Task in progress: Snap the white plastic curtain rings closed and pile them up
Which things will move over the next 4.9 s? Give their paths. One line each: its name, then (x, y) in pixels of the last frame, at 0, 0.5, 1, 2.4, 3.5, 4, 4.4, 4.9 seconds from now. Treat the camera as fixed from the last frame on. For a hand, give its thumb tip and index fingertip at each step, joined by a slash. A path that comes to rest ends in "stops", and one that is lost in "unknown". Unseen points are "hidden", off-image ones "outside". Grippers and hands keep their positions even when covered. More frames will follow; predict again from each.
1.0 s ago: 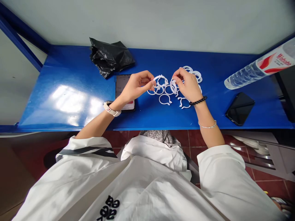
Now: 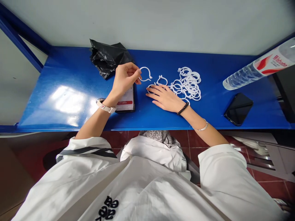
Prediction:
white plastic curtain ring: (145, 74) (152, 83) (154, 83) (154, 95) (145, 86) stops
white plastic curtain ring: (162, 81) (162, 81) (162, 81) (162, 81) (162, 81) (162, 81) (163, 84) (157, 91)
left hand: (144, 69)/(141, 75) (152, 79)/(148, 84) (153, 80)/(150, 85) (163, 101)/(155, 99) (148, 89)/(148, 81) (148, 90)/(150, 83) (146, 87)/(149, 80) (157, 99)/(158, 84)
right hand: (153, 101)/(146, 95) (160, 89)/(156, 82) (161, 87)/(157, 87) (158, 91)/(161, 94) (173, 78)/(171, 80) (163, 87)/(162, 85) (165, 85)/(164, 87) (161, 90)/(159, 89)

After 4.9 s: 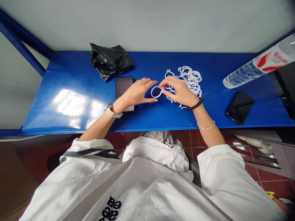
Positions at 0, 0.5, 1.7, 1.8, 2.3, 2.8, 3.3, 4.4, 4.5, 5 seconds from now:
white plastic curtain ring: (156, 92) (156, 93) (155, 95) (155, 95) (153, 88) (144, 81) (143, 84) stops
white plastic curtain ring: hidden hidden hidden hidden hidden (168, 84) (169, 79) (154, 95) (154, 96) (155, 93)
left hand: (157, 100)/(158, 85) (160, 104)/(157, 93) (160, 101)/(157, 94) (160, 101)/(156, 95) (156, 94)/(155, 85) (146, 86)/(147, 76) (148, 88)/(147, 78) (158, 99)/(156, 99) (158, 100)/(155, 99) (159, 99)/(159, 92)
right hand: (161, 91)/(158, 90) (159, 90)/(161, 90) (157, 93)/(159, 93) (157, 94)/(159, 94) (159, 85)/(158, 86) (164, 87)/(166, 89) (166, 81)/(167, 83) (157, 93)/(159, 91) (156, 94)/(158, 92) (158, 91)/(160, 92)

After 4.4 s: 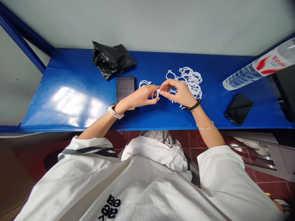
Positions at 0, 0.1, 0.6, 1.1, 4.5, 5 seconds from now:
white plastic curtain ring: (155, 95) (155, 95) (156, 93) (157, 93) (157, 89) (157, 89)
white plastic curtain ring: (172, 96) (172, 96) (172, 96) (172, 96) (167, 85) (165, 82)
left hand: (159, 98)/(156, 98) (159, 99)/(155, 99) (160, 99)/(160, 92) (162, 99)/(160, 94) unknown
right hand: (158, 92)/(160, 91) (158, 93)/(159, 92) (160, 90)/(161, 92) (160, 90)/(163, 92) (171, 89)/(170, 91) (171, 84)/(168, 80)

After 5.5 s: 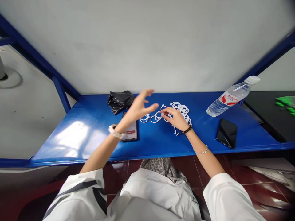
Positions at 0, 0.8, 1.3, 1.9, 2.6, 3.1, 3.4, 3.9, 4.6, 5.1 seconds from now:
white plastic curtain ring: (159, 115) (156, 118) (156, 118) (154, 118) (148, 116) (147, 118) hidden hidden hidden hidden
white plastic curtain ring: (165, 109) (165, 109) (165, 109) (165, 109) (162, 113) (154, 113) (153, 114) (159, 115) stops
right hand: (161, 114)/(159, 114) (158, 114)/(159, 116) (159, 113)/(160, 117) (157, 114)/(158, 117) (162, 115)/(161, 116) (157, 115)/(156, 117) (156, 117)/(155, 117) (155, 116)/(155, 110) stops

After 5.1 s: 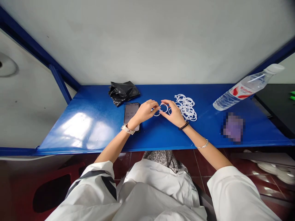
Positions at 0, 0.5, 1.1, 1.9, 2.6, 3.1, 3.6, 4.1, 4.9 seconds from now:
white plastic curtain ring: (164, 108) (153, 105) hidden hidden hidden hidden hidden hidden hidden
white plastic curtain ring: (172, 112) (172, 111) (170, 107) (173, 100) (161, 106) (160, 110) (161, 111) stops
left hand: (160, 107)/(158, 110) (150, 104)/(149, 107) (156, 105)/(155, 109) (163, 104)/(163, 110) (167, 110)/(164, 111) (167, 114)/(166, 106) (168, 117)/(168, 101) (170, 115)/(166, 107) (169, 114)/(167, 107)
right hand: (159, 111)/(160, 102) (166, 111)/(171, 112) (169, 104)/(170, 107) (176, 96)/(176, 99) (160, 113)/(159, 115) (166, 108)/(162, 103) (164, 106)/(163, 107) stops

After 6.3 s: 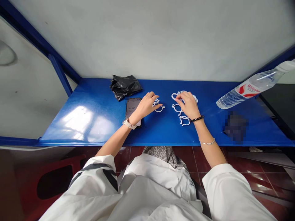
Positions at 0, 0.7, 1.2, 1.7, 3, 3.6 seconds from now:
white plastic curtain ring: (176, 96) (164, 102) (164, 104) (165, 105) (157, 101) (155, 102)
left hand: (161, 105)/(159, 98) (168, 108)/(166, 99) (168, 108)/(167, 102) (170, 109)/(168, 103) (159, 104)/(159, 98) (158, 104)/(156, 95)
right hand: (175, 99)/(174, 101) (171, 102)/(169, 98) (169, 102)/(169, 103) (170, 102)/(171, 105) (177, 97)/(174, 99) (172, 106)/(173, 107)

